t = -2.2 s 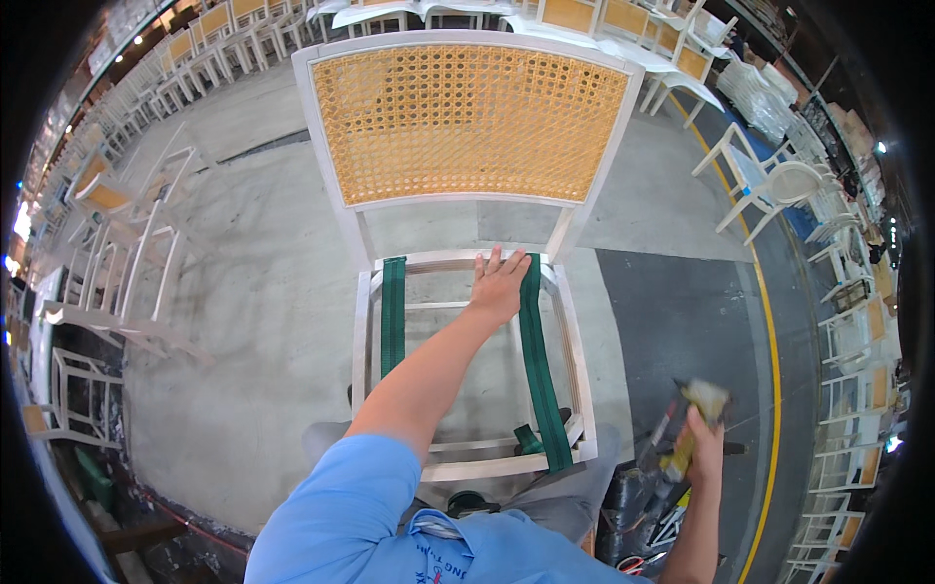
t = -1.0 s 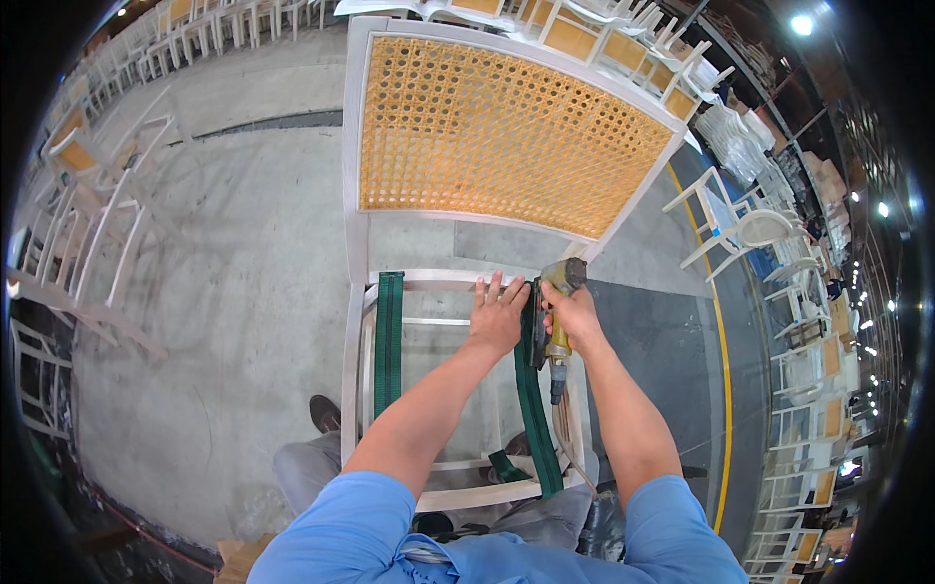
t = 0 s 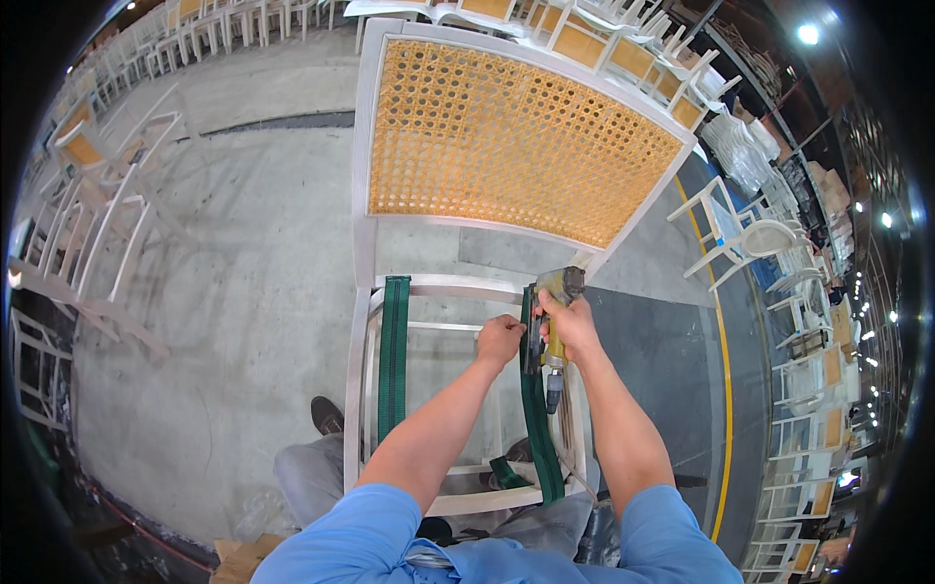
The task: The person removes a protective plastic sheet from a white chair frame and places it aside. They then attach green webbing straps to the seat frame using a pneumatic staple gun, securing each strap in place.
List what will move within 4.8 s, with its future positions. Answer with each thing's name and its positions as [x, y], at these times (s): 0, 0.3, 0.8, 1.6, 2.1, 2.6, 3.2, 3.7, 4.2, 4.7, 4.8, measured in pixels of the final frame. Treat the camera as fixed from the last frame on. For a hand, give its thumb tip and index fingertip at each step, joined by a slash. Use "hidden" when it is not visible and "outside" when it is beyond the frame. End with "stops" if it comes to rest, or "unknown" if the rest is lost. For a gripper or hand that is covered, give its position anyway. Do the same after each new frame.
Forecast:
yellow pneumatic staple gun: [554, 312] [555, 315] [558, 314] [683, 495] [626, 527] stops
green webbing strap: [535, 397] [535, 398] [532, 392] [534, 397] [508, 398] [525, 402] [503, 371] [504, 377] [513, 374] [458, 355] [456, 358]
left hand: [523, 323]/[519, 324] [525, 324]/[520, 327] [524, 329]/[522, 331] [536, 391]/[546, 397] [499, 479]/[506, 480] [528, 520]/[526, 525] [534, 475]/[493, 463] [519, 472]/[480, 463] [523, 471]/[483, 458] [510, 461]/[493, 464] [500, 449]/[495, 466]
right hand: [538, 289]/[539, 299] [542, 292]/[543, 301] [543, 289]/[546, 297] [676, 477]/[671, 475] [633, 509]/[622, 513] [536, 484]/[523, 487] [498, 467]/[496, 465] [512, 472]/[500, 476] [531, 455]/[518, 444] [487, 430]/[482, 425] [493, 426]/[489, 420]

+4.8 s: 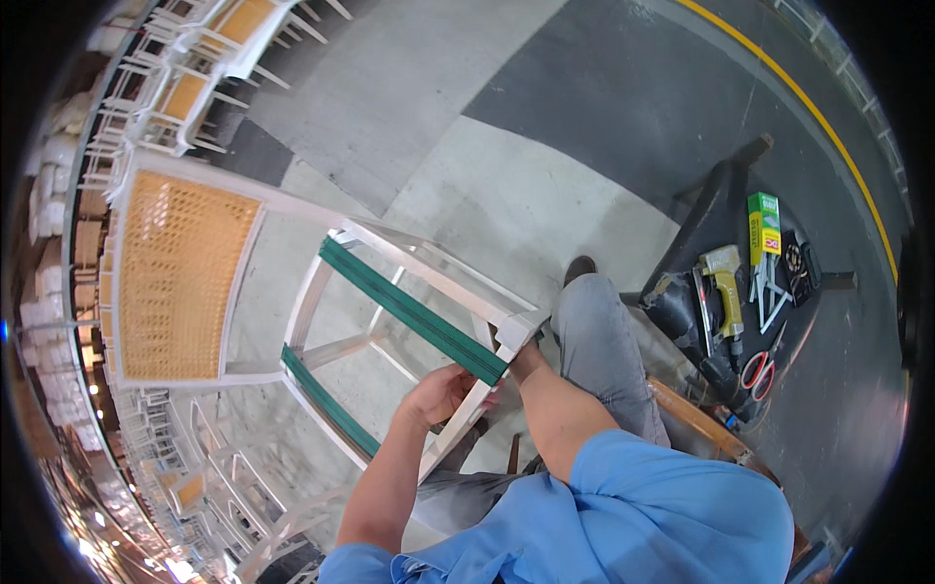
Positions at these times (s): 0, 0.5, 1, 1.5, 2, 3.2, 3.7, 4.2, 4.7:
yellow pneumatic staple gun: [723, 288] [723, 288] [723, 288] [723, 288] [737, 285] [548, 379] [547, 391] [603, 399] [596, 403]
green webbing strap: [412, 311] [404, 327] [408, 325] [409, 306] [426, 294] [439, 276] [445, 268] [423, 291] [421, 295]
left hand: [472, 365]/[495, 373] [485, 332]/[502, 335] [483, 333]/[497, 332] [479, 320]/[485, 316] [486, 304]/[492, 302] [495, 277]/[504, 277] [502, 272]/[514, 272] [457, 340]/[461, 350] [548, 375]/[537, 354]
right hand: [505, 312]/[496, 313] [497, 313]/[488, 313] [497, 325]/[487, 326] [676, 310]/[679, 298] [728, 295]/[738, 270] [527, 406]/[537, 368] [525, 418]/[538, 382] [575, 426]/[576, 356] [566, 433]/[564, 367]

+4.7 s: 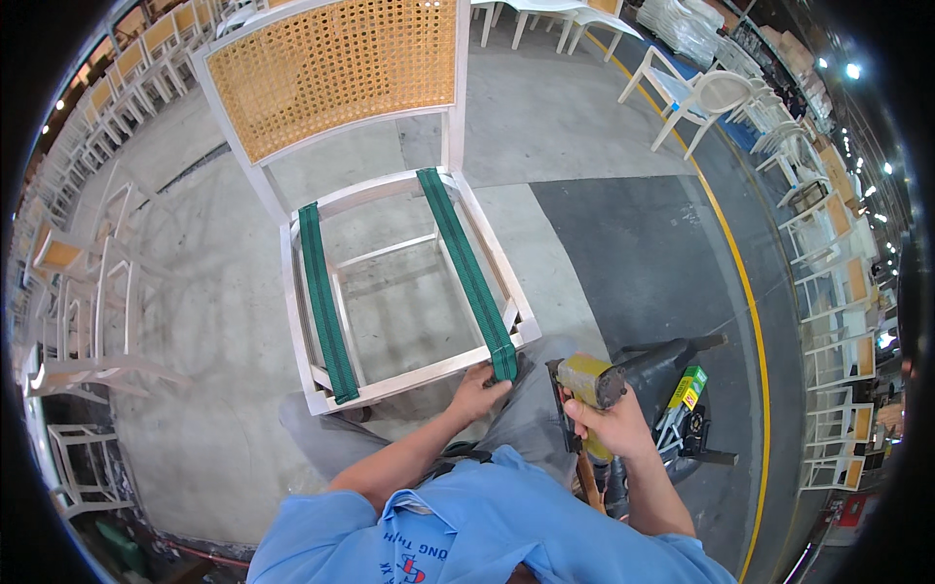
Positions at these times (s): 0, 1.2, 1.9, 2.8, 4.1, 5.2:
yellow pneumatic staple gun: [589, 397] [544, 369] [578, 375] [650, 408] stops
red and white scissors: [637, 487] [637, 487] [637, 487] [637, 487] [556, 351] [644, 466]
left hand: [511, 388]/[504, 371] [484, 317]/[500, 321] [487, 321]/[497, 330] [487, 371]/[477, 356] [480, 331]/[493, 341] [417, 352]/[409, 352]
right hand: [567, 404]/[573, 367] [519, 378]/[531, 378] [558, 375]/[561, 364] [649, 408]/[645, 414] [561, 364]/[558, 336] [636, 451]/[652, 455]

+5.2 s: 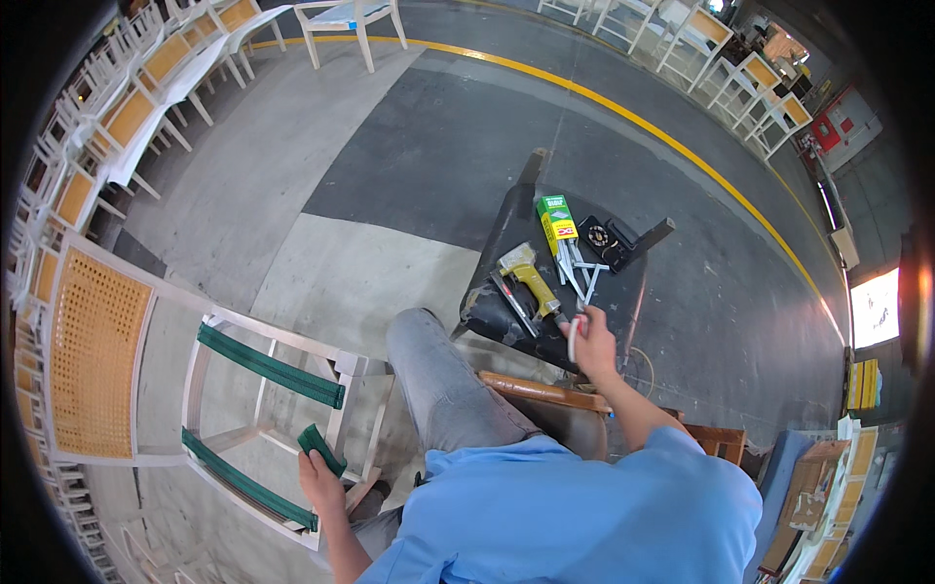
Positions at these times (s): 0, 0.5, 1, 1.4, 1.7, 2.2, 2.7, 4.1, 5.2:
red and white scissors: [579, 330] [580, 359] stops
green webbing strap: [320, 448] [350, 439] [310, 439] [323, 475] [316, 485] [311, 487] [303, 480] [211, 397] [211, 389]
left hand: [311, 450]/[313, 451] [347, 444]/[349, 451] [343, 459]/[344, 458] [310, 480]/[313, 474] [301, 482]/[305, 477] [300, 483]/[295, 481] [276, 467]/[269, 466] [230, 405]/[203, 396] [228, 396]/[199, 383]
right hand: [558, 326]/[581, 309] [548, 325]/[556, 308] [303, 445]/[311, 447] [326, 480]/[318, 475] [305, 471]/[293, 468] [295, 472]/[282, 471] [271, 455]/[264, 453] [250, 301]/[249, 298] [522, 267]/[520, 233]

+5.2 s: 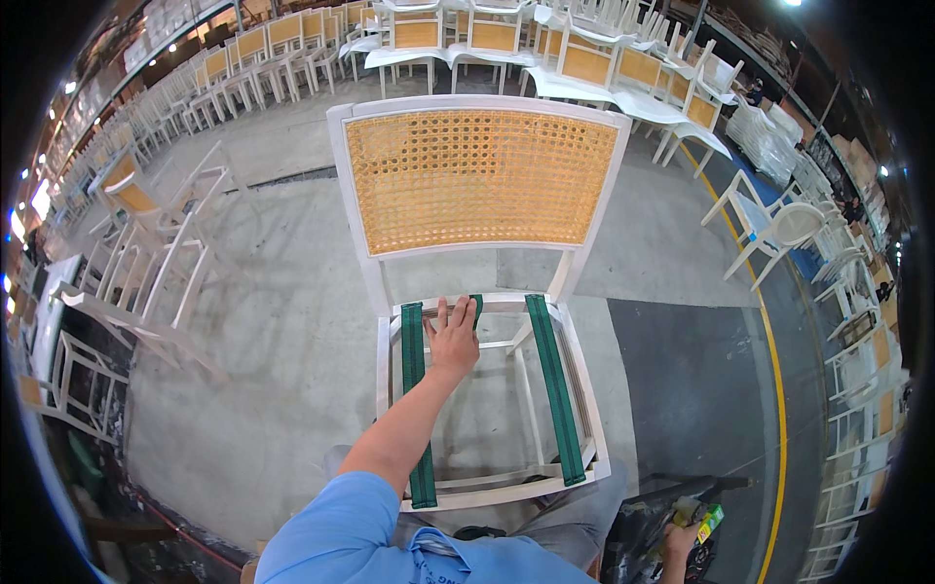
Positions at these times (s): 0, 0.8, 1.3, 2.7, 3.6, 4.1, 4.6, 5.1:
yellow pneumatic staple gun: [681, 523] [501, 308] [493, 308] [484, 315] [679, 448] [672, 540] [661, 539] [661, 539]
green webbing strap: [475, 311] [481, 305] [479, 307] [484, 321] [490, 341] [490, 432] [488, 424] [480, 410]
left hand: [475, 333]/[475, 297] [476, 338]/[478, 301] [476, 338]/[475, 301] [487, 326]/[486, 335] [501, 345]/[512, 348] [500, 484]/[514, 490] [507, 513]/[516, 519] [505, 534]/[502, 528]
right hand: [675, 523]/[696, 507] [489, 287]/[496, 296] [477, 291]/[486, 301] [469, 300]/[476, 309] [665, 428]/[665, 422] [680, 522]/[670, 525] [659, 509]/[660, 511] [494, 500]/[504, 499]

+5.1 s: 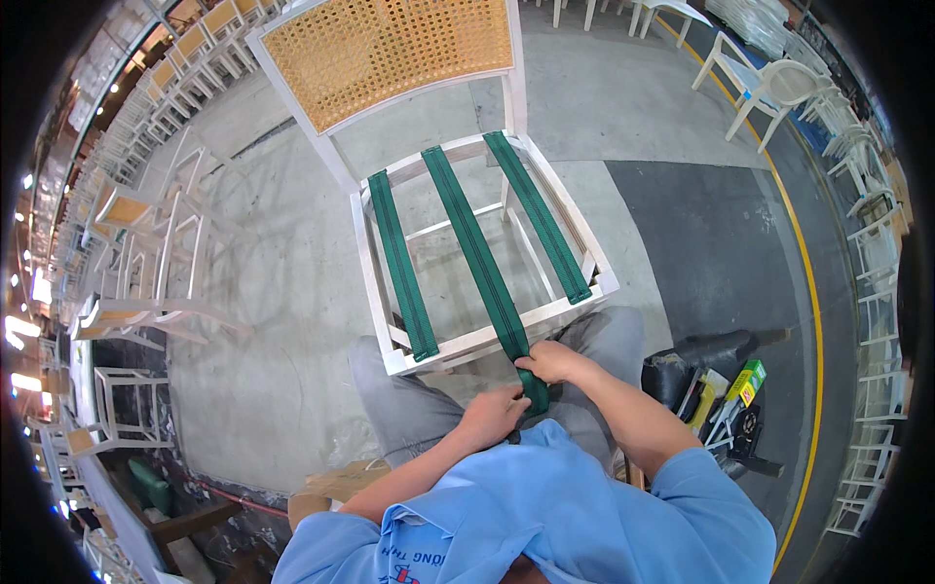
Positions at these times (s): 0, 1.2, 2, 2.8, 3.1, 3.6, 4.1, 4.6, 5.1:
yellow pneumatic staple gun: [704, 400] [704, 400] [704, 400] [704, 400] [704, 400] [704, 400] [704, 400] [706, 408] [662, 362]
green webbing strap: [481, 263] [478, 239] [465, 254] [448, 292] [452, 285] [441, 280] [459, 249] [466, 247] [485, 241]
left hand: [528, 397]/[525, 392] [520, 341]/[485, 342] [519, 346]/[484, 342] [502, 365]/[489, 344] [487, 354]/[488, 338] [501, 328]/[506, 335] [500, 298]/[500, 307] [508, 289]/[506, 298] [517, 277]/[519, 282]
right hand: [514, 363]/[527, 364] [522, 333]/[507, 354] [519, 319]/[511, 320] [506, 338]/[503, 335] [500, 325]/[495, 323] [477, 303]/[470, 314] [516, 357]/[520, 376] [701, 408]/[712, 409] [645, 362]/[650, 344]

